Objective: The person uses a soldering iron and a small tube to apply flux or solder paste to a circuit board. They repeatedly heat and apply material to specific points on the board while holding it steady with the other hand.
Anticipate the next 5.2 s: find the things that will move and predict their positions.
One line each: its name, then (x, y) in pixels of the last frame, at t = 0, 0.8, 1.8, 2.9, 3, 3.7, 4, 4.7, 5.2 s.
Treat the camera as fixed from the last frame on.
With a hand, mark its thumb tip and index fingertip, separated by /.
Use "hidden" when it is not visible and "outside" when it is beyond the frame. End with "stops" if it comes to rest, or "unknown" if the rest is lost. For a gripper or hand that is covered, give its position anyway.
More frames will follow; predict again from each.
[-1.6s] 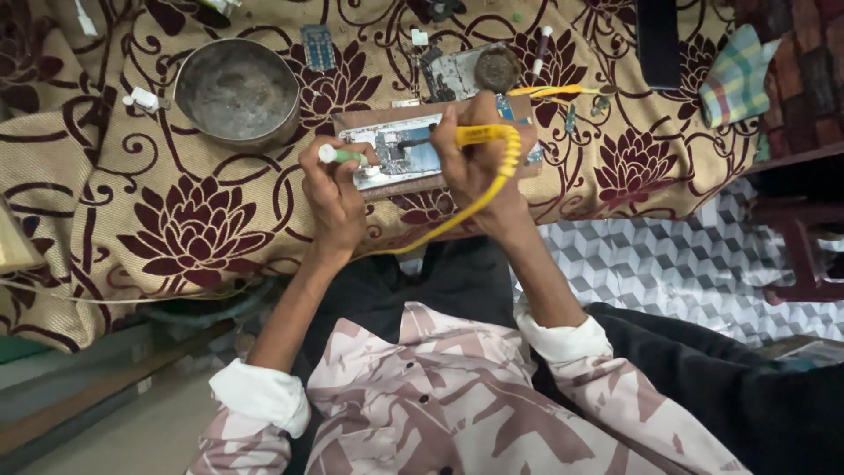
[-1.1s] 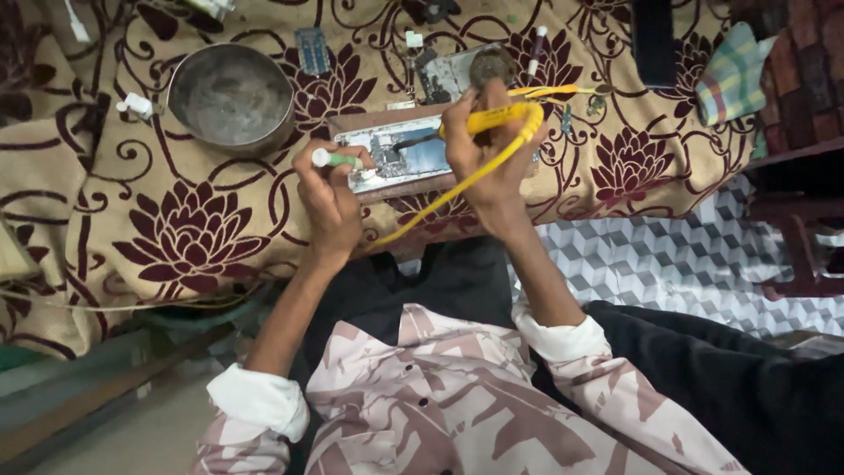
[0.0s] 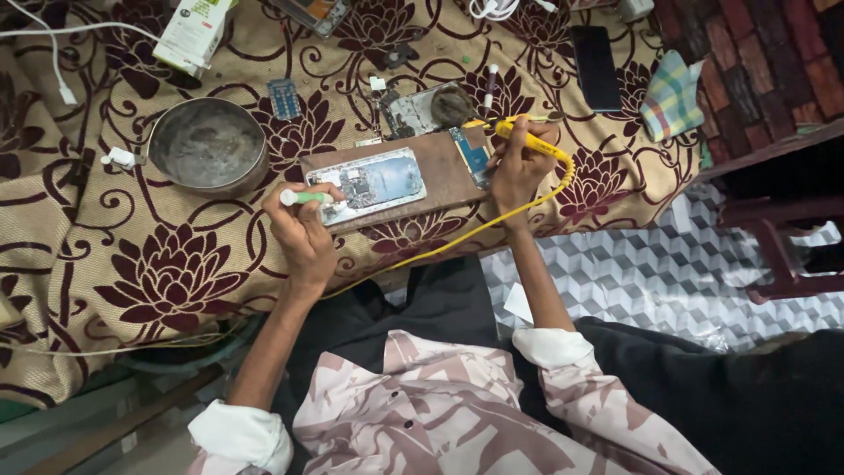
yellow soldering iron: (512, 132) (501, 125) (528, 105) (512, 114) (510, 112) (503, 118) (500, 122) (505, 120) (490, 165)
right hand: (521, 121)/(518, 131) (513, 111)/(512, 124) (537, 87)/(536, 105) (527, 99)/(518, 115) (525, 99)/(516, 114) (515, 105)/(509, 121) (517, 112)/(511, 126) (521, 108)/(514, 122) (521, 153)/(494, 162)

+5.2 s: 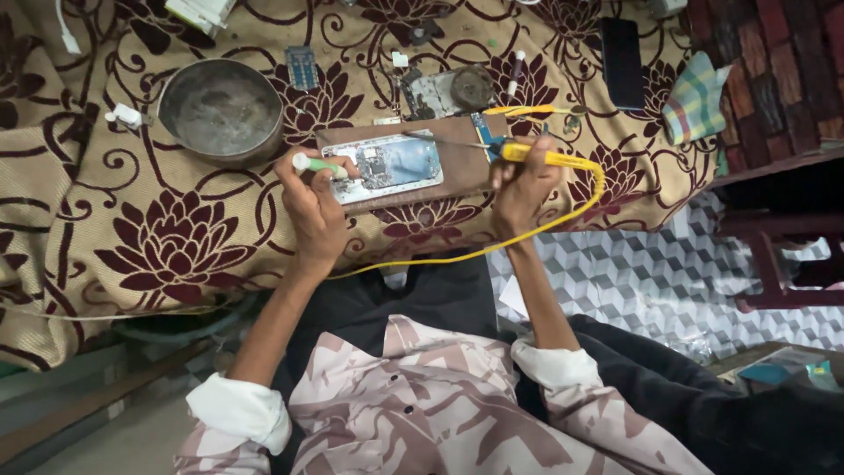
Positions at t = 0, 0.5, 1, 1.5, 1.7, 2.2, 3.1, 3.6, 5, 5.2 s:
yellow soldering iron: (514, 153) (484, 179) (478, 181) (478, 183) (467, 176) (460, 145) (449, 181) (436, 163) (502, 180) (512, 180)
right hand: (548, 143)/(518, 150) (519, 168)/(507, 174) (512, 170)/(500, 177) (511, 166)/(501, 175) (497, 155)/(497, 171) (442, 125)/(454, 143) (428, 167)/(436, 172) (417, 163)/(435, 157) (526, 178)/(510, 179) (540, 179)/(516, 174)

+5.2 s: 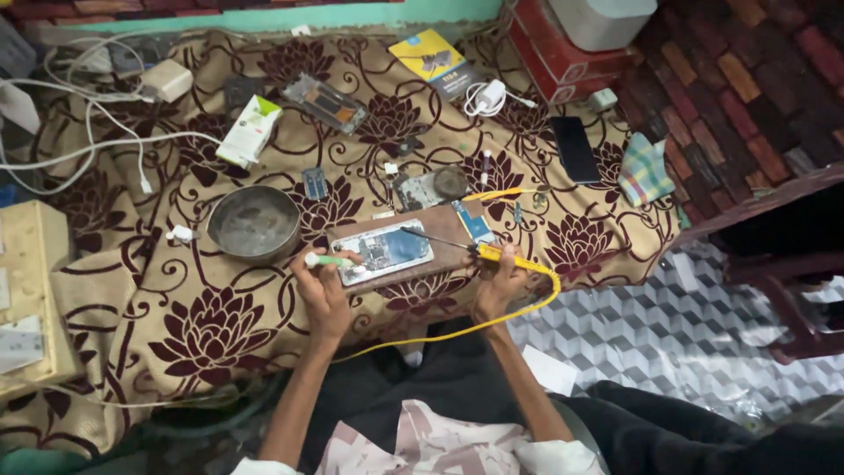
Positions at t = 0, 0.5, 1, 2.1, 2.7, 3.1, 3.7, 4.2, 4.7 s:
right hand: (511, 248)/(491, 247) (517, 241)/(499, 239) (514, 251)/(501, 246) (512, 244)/(500, 250) (508, 248)/(499, 256) stops

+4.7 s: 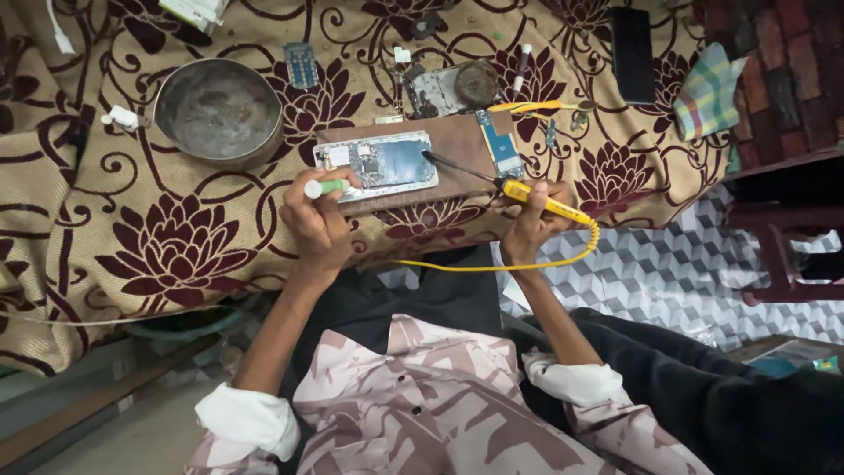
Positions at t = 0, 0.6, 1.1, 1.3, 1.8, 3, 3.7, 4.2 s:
yellow soldering iron: (516, 190) (516, 192) (518, 191) (516, 190) (515, 190) (513, 82) (487, 107) (494, 120)
right hand: (543, 184)/(534, 192) (545, 188)/(538, 191) (544, 186)/(538, 192) (544, 186)/(536, 190) (538, 185)/(534, 188) (489, 82)/(519, 74) (466, 86)/(467, 94) (479, 117)/(475, 121)

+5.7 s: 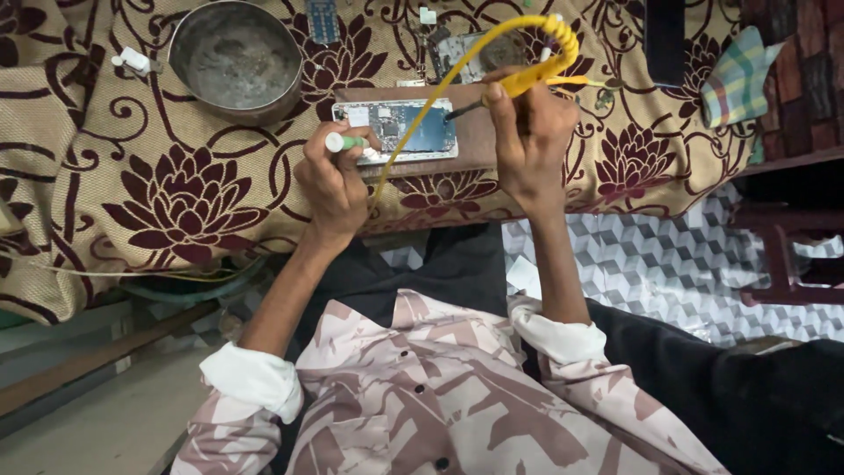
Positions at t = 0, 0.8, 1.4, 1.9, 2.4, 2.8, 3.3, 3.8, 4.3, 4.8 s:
yellow soldering iron: (514, 84) (539, 91) (543, 119) (587, 131) (571, 118) (719, 114) (734, 89) (631, 78) (586, 89) (598, 83)
green tube-like tool with white cap: (348, 142) (346, 143) (346, 147) (343, 145) (342, 148) (329, 141) (322, 136) stops
left hand: (356, 143)/(342, 123) (354, 145)/(340, 127) (357, 146)/(339, 129) (355, 145)/(338, 126) (353, 149)/(336, 131) (338, 141)/(326, 124) (333, 137)/(319, 119) stops
right hand: (494, 83)/(491, 77) (519, 77)/(522, 98) (540, 98)/(540, 110) (612, 110)/(605, 118) (552, 138)/(568, 124) (694, 171)/(721, 129) (768, 124)/(742, 89) (670, 76)/(639, 77) (615, 88)/(601, 89) (630, 83)/(609, 83)

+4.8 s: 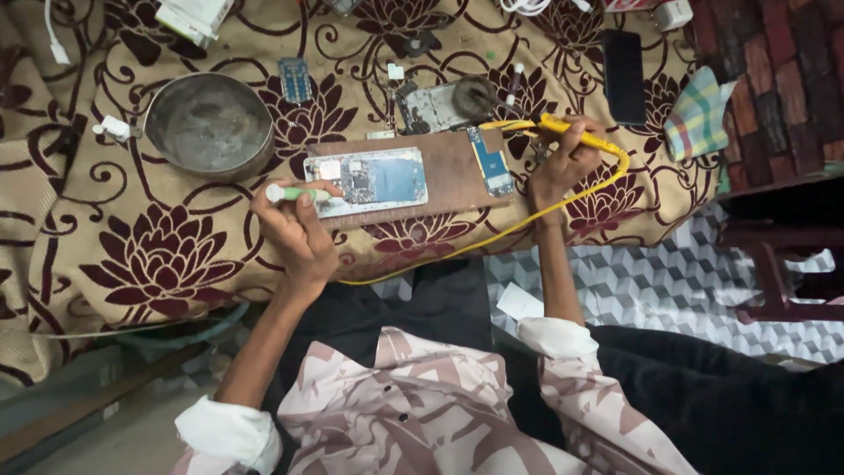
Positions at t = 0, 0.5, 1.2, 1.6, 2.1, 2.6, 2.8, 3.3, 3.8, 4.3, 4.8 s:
yellow soldering iron: (555, 125) (551, 122) (556, 123) (539, 127) (566, 121) (524, 179) (530, 177) (534, 170) (528, 172) (590, 180) (567, 195)
right hand: (583, 125)/(566, 124) (579, 123)/(563, 122) (582, 120)/(566, 118) (560, 125)/(551, 125) (596, 123)/(574, 116) (566, 173)/(533, 174) (565, 172)/(535, 172) (566, 172)/(538, 164) (563, 178)/(536, 168) (628, 209)/(590, 179) (617, 226)/(592, 195)

